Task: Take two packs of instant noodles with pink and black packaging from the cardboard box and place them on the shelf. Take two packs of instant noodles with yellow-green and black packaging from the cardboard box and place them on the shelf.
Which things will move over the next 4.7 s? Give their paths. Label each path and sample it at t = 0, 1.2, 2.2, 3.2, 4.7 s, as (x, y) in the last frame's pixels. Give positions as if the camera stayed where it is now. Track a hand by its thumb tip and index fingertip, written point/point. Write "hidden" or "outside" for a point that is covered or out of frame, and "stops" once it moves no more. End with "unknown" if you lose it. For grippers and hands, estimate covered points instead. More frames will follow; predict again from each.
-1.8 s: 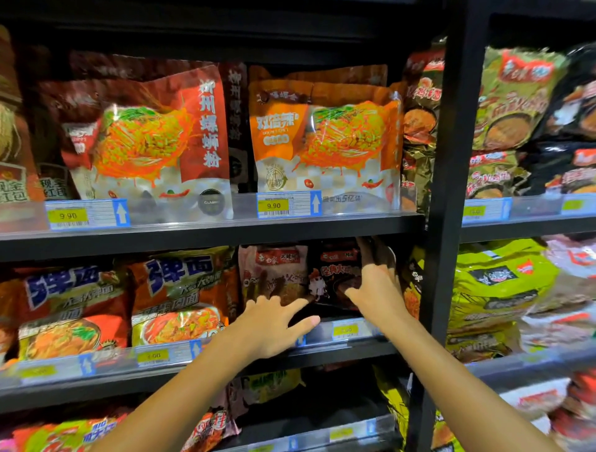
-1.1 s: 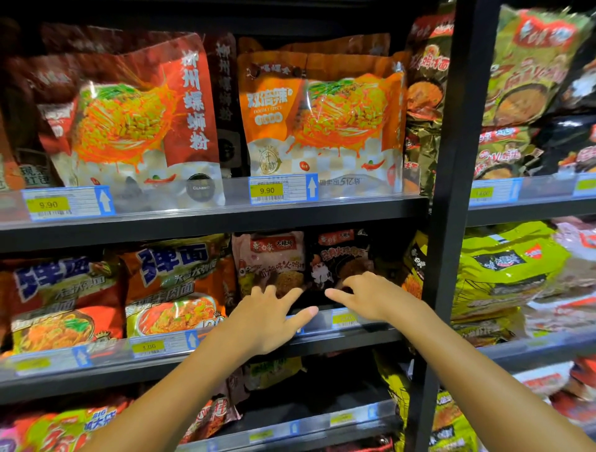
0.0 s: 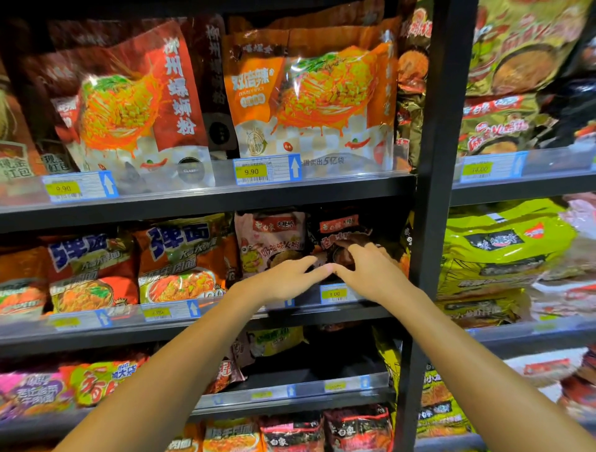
left hand: (333, 266)/(316, 258) (306, 276)/(307, 253) outside unknown

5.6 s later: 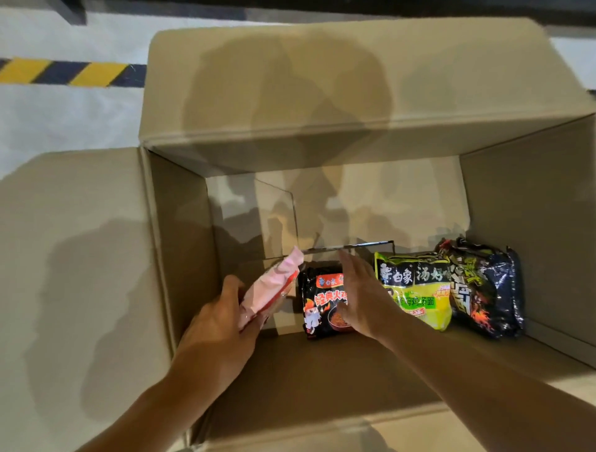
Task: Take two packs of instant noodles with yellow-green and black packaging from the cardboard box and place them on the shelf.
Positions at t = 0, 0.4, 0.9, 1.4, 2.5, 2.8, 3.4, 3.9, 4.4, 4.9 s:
pink instant noodle pack: (271, 289) (262, 295) (239, 304) hidden hidden hidden hidden hidden hidden hidden
black noodle pack with red label: (328, 299) (320, 313) (367, 301) hidden hidden hidden hidden hidden hidden hidden
left hand: (264, 313)/(248, 298) (260, 316)/(246, 301) (222, 340)/(203, 328) unknown
right hand: (336, 303)/(343, 246) (353, 315)/(348, 275) (381, 339)/(398, 292) unknown

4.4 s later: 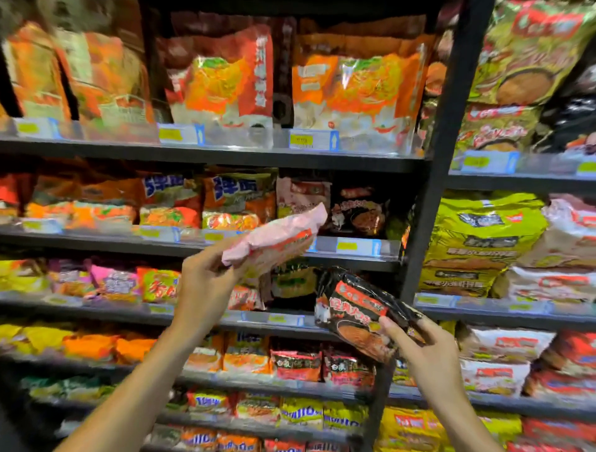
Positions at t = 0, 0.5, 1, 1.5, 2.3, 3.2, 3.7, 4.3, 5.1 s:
pink instant noodle pack: (276, 242) (293, 204) (293, 210) (293, 208) (293, 208) (293, 208) (293, 208) hidden hidden
black noodle pack with red label: (365, 314) (362, 262) (369, 242) (351, 211) (349, 212) (355, 213) (355, 213) hidden hidden
left hand: (255, 256)/(252, 235) (271, 201)/(275, 187) (273, 206)/(257, 207) (282, 230)/(288, 217) (298, 253)/(307, 226) (308, 260)/(315, 239) (406, 381)/(408, 358) unknown
right hand: (385, 326)/(386, 321) (368, 269)/(372, 252) (368, 253)/(375, 233) (358, 220)/(362, 196) (333, 231)/(335, 228) (328, 247)/(338, 230) (461, 404)/(465, 368) unknown

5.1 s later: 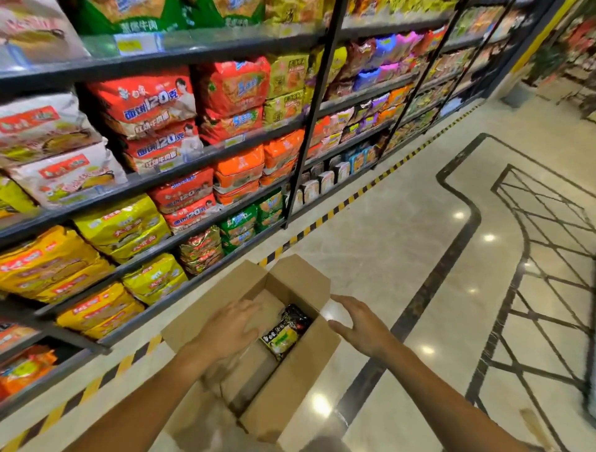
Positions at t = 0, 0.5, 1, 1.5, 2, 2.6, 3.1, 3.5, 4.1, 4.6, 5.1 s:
yellow-green noodle pack: (280, 339) (280, 339) (280, 339) (280, 339) (281, 336) (239, 312) (195, 295) (155, 322) outside hidden hidden
black noodle pack with green and white lettering: (296, 319) (296, 319) (296, 319) (295, 318) (297, 319) (281, 295) (262, 266) (260, 251) (175, 270) outside hidden
left hand: (263, 326)/(263, 303) (271, 310)/(271, 300) (269, 348)/(267, 339) (271, 344)/(263, 337) (284, 337)/(278, 339) (243, 319)/(236, 314) (194, 315)/(182, 304) (150, 354)/(134, 334) outside unknown
right hand: (328, 320)/(332, 295) (310, 299)/(309, 287) (295, 325)/(296, 313) (291, 329)/(296, 319) (294, 327)/(296, 322) (286, 296)/(285, 285) (275, 268)/(276, 257) (283, 259)/(280, 238) (225, 288)/(206, 241) unknown

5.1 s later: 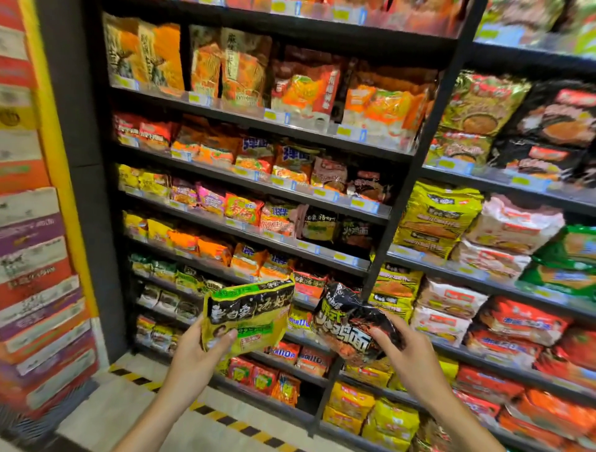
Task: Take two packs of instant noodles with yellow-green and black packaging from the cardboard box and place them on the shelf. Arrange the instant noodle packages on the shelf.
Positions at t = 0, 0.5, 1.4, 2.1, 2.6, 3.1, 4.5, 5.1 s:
yellow-green noodle pack: (248, 316) (263, 266) (315, 228) (321, 228) (316, 229) stops
black noodle pack with green and white lettering: (355, 322) (344, 280) (355, 237) (355, 239) (352, 236) (347, 241) (353, 241) (353, 241)
left hand: (238, 332)/(230, 317) (257, 268)/(246, 259) (301, 234)/(305, 223) (311, 228)/(306, 227) (303, 237)/(313, 233) (323, 243)/(321, 237) (317, 243)/(318, 238) (323, 288)/(328, 284)
right hand: (370, 331)/(375, 308) (357, 280)/(361, 267) (358, 240)/(366, 234) (358, 243)/(366, 236) (356, 234)/(362, 227) (359, 236)/(365, 233) (339, 252)/(343, 242) (345, 310)/(356, 304)

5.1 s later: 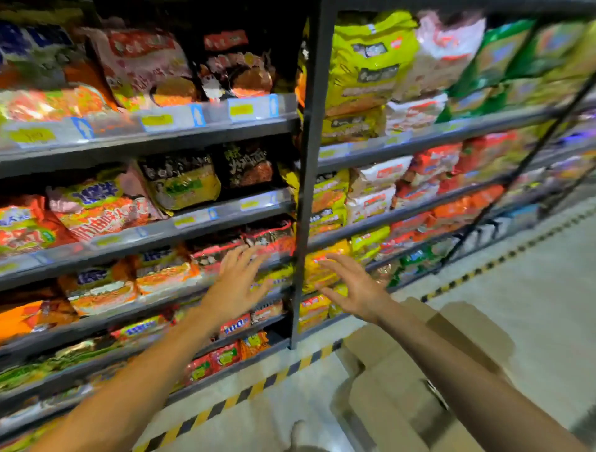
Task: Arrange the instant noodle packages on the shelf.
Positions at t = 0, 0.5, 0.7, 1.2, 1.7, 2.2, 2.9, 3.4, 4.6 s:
yellow-green noodle pack: hidden (443, 388) (443, 388) (443, 388) (443, 388) (443, 388) (443, 388) (443, 388) (435, 372)
left hand: (272, 279)/(267, 260) (427, 383)/(411, 350) (529, 427)/(500, 388) outside/(579, 410) (556, 370)/(542, 351) (503, 348)/(487, 341) (456, 386)/(448, 375) (446, 399)/(436, 386) (439, 375)/(435, 374)
right hand: (322, 288)/(321, 264) (521, 423)/(519, 392) outside outside outside (555, 353)/(544, 336) (474, 375)/(467, 358) (458, 392)/(459, 366) (472, 363)/(464, 356)

